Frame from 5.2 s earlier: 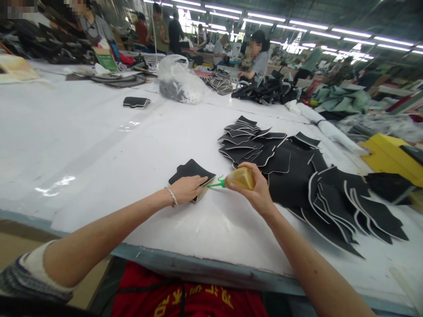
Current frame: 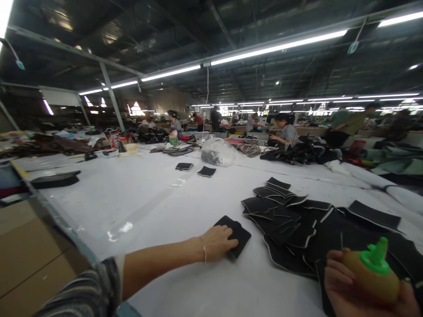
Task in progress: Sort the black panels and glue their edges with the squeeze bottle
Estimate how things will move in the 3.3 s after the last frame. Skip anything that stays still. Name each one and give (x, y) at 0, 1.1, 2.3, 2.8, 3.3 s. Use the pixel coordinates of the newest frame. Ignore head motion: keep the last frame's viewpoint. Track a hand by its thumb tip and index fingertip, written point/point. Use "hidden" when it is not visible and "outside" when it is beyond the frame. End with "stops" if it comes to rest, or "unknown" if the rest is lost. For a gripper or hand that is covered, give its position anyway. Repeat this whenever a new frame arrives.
squeeze glue bottle with green nozzle: (371, 275) (341, 271) hidden hidden (329, 256)
small stack of black panels: (232, 236) (203, 242) (216, 262) stops
left hand: (227, 250)/(237, 245) (197, 265)/(208, 273) unknown
right hand: (391, 283)/(354, 253) (367, 274)/(326, 251) unknown

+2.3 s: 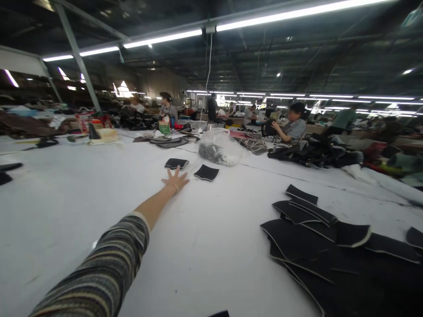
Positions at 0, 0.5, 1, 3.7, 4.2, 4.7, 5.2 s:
small stack of black panels: (220, 314) (220, 314) (220, 314) (197, 295) (198, 305) (189, 298) (189, 312)

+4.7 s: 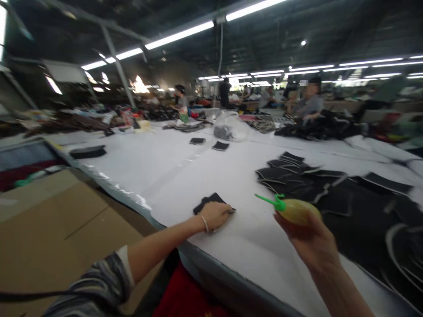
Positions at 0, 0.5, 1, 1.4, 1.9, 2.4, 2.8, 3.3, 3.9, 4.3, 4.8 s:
squeeze glue bottle with green nozzle: (297, 213) (270, 217) (256, 213) (257, 214) (260, 213) (261, 218) (254, 224) (254, 222) (259, 224) (260, 225) (252, 234)
right hand: (308, 213)/(301, 208) (264, 216)/(276, 204) (247, 215)/(255, 200) (247, 214)/(257, 201) (249, 215)/(260, 202) (249, 218)/(261, 205) (245, 223)/(255, 210) (242, 228)/(252, 213) (248, 227)/(258, 213) (250, 230)/(258, 214) (245, 234)/(254, 217)

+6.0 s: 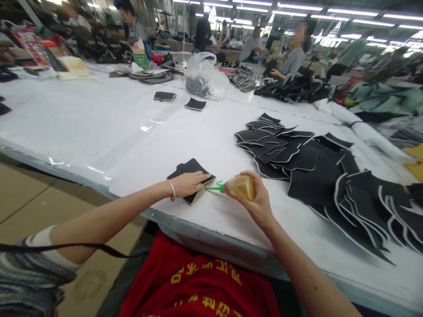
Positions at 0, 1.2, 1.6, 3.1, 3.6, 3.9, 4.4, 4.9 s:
squeeze glue bottle with green nozzle: (239, 188) (241, 190) (231, 197) hidden hidden (311, 170) (273, 160) (272, 150)
small stack of black panels: (191, 180) (191, 180) (191, 180) (197, 102) stops
left hand: (204, 184)/(212, 176) (204, 185)/(212, 176) (204, 185)/(211, 175) (188, 96)/(189, 100) unknown
right hand: (231, 192)/(240, 175) (232, 191)/(242, 177) (224, 200)/(235, 184) unknown

